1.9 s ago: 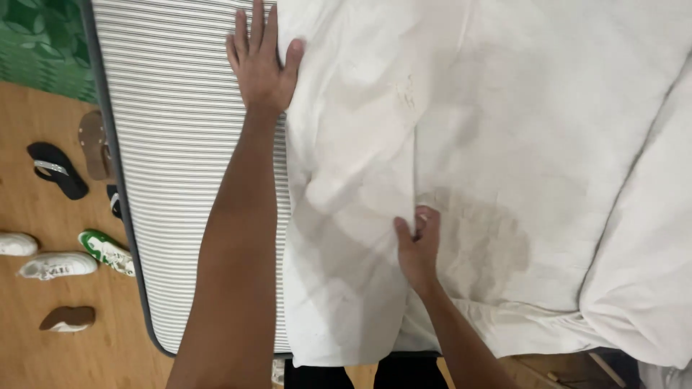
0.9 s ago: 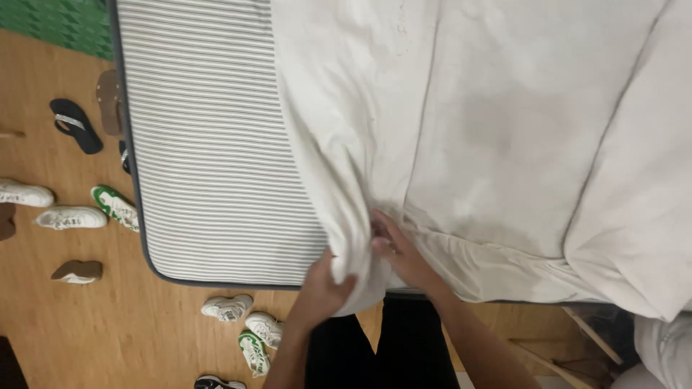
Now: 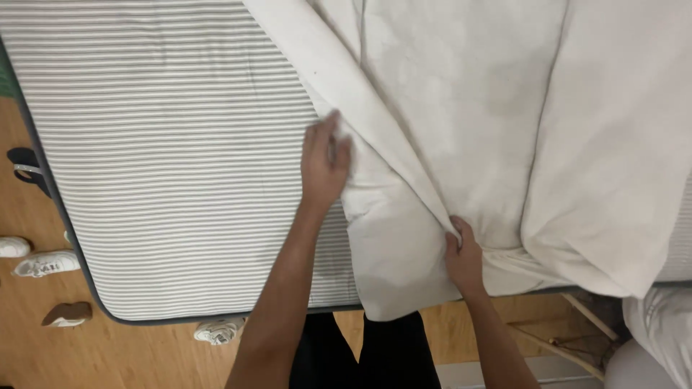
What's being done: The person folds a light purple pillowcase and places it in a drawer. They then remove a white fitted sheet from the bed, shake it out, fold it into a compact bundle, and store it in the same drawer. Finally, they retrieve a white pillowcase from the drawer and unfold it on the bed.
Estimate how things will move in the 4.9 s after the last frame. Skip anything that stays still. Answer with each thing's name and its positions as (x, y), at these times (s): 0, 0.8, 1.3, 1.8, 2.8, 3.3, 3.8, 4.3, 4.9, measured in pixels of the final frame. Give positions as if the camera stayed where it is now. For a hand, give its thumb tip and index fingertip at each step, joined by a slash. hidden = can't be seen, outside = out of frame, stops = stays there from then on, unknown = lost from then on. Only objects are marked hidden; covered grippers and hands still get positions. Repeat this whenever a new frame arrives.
white fitted sheet: (497, 140) (451, 90) (458, 71) (489, 109) (493, 150) (481, 190) (476, 186) (481, 145) (467, 143)
left hand: (348, 142)/(338, 114) outside unknown
right hand: (451, 234)/(456, 216) (278, 82)/(247, 36) outside (399, 59)/(404, 20) (445, 229)/(454, 202) (424, 281)/(425, 259) (426, 285)/(426, 263) (613, 243)/(662, 233) (634, 249)/(648, 238)

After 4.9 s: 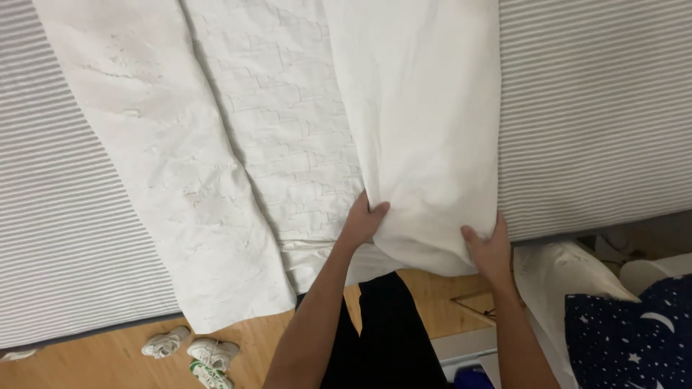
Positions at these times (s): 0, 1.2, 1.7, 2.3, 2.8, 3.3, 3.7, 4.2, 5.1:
white fitted sheet: (303, 140) (250, 115) (258, 95) (229, 100) (243, 117) (257, 157) (255, 163) (261, 163) (192, 119)
left hand: (385, 204)/(376, 186) (338, 144)/(315, 89) (356, 74)/(337, 20) (241, 83)/(235, 94) (246, 130)/(231, 123) (304, 252)/(277, 234) (291, 257)/(260, 242) (287, 247)/(273, 229) (217, 170)/(184, 128)
right hand: (472, 223)/(491, 210) (389, 103)/(386, 98) outside outside (332, 146)/(334, 113) (348, 230)/(383, 197) (346, 249)/(360, 225) (350, 267)/(362, 249) (214, 277)/(214, 273)

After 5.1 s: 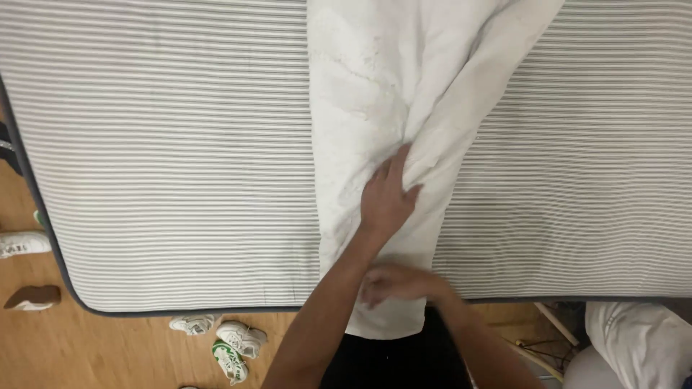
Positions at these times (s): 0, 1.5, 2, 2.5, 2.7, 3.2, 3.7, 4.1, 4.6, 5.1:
white fitted sheet: (395, 135) hidden (418, 96) (431, 105) (435, 110) (379, 114) (377, 124) (369, 150) (367, 173) (361, 185)

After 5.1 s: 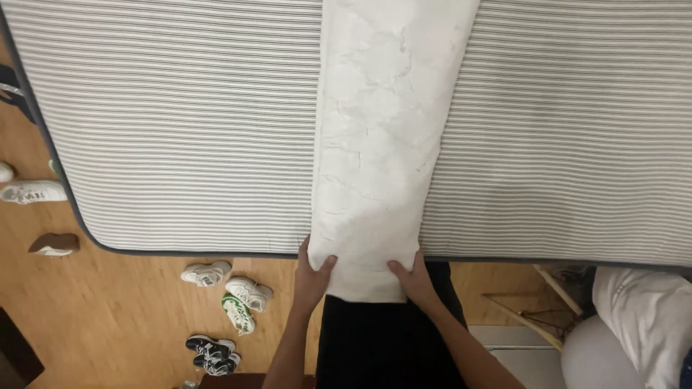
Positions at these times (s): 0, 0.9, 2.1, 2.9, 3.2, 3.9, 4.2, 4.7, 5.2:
white fitted sheet: (378, 140) (381, 155) (399, 62) (421, 129) (424, 129) (440, 120) (457, 117) (444, 92) (440, 63)
left hand: (335, 260)/(312, 238) (320, 238)/(322, 217) (346, 71)/(313, 54) (388, 233)/(347, 199) (456, 205)/(468, 187) (364, 139)/(370, 131) (459, 152)/(446, 106) (441, 98)/(448, 64) (434, 93)/(439, 62)
right hand: (391, 263)/(407, 243) (419, 243)/(427, 214) (453, 100)/(471, 83) (466, 240)/(478, 219) (470, 256)/(478, 229) (545, 127)/(522, 120) (510, 122)/(536, 88) (459, 88)/(474, 50) (449, 83)/(464, 47)

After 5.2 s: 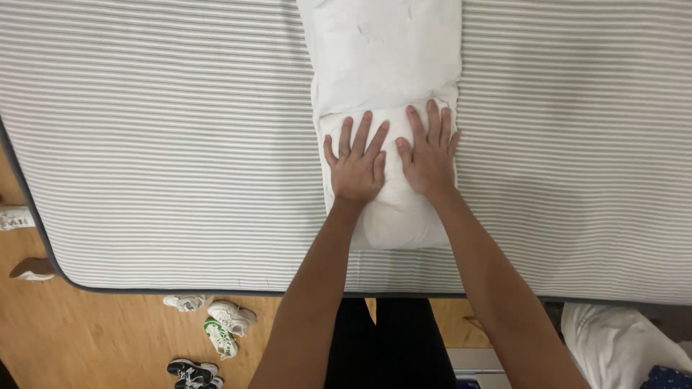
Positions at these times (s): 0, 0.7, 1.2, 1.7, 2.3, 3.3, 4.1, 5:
white fitted sheet: (389, 124) (389, 112) (387, 129) (393, 141) (397, 231) (378, 185) (393, 249) outside
left hand: (383, 152)/(387, 125) (385, 149)/(389, 123) (383, 152)/(386, 126) (386, 150)/(391, 120) (358, 209)/(359, 199) (364, 191)/(342, 165) (359, 240)/(316, 219) outside
right hand: (399, 141)/(412, 109) (323, 68)/(315, 22) (359, 87)/(356, 52) (412, 234)/(389, 212) (431, 264)/(412, 215) (386, 174)/(395, 140) (431, 247)/(462, 226) outside

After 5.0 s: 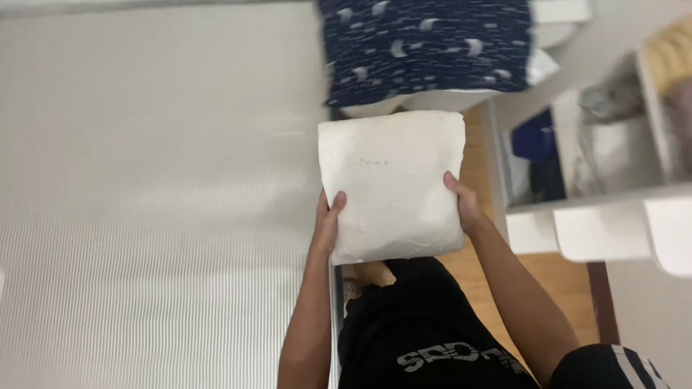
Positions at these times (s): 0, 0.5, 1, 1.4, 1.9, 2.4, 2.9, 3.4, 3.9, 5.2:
white fitted sheet: (393, 186) (566, 152) (677, 116) outside outside outside outside outside hidden hidden
white pillowcase: (619, 157) (619, 157) (619, 157) (619, 157) (619, 157) (619, 157) (619, 157) (619, 157) (608, 157) (628, 180)
left hand: (343, 189)/(334, 181) (543, 120)/(516, 118) (665, 64)/(640, 64) outside outside outside (580, 121)/(583, 122) (553, 147)/(555, 147) (549, 153)/(551, 154) (614, 168)/(621, 169)
right hand: (447, 173)/(428, 174) (641, 167)/(601, 168) outside outside outside outside (619, 145)/(625, 135) (584, 145)/(621, 135) (618, 156)/(629, 160) (616, 163)/(644, 180)

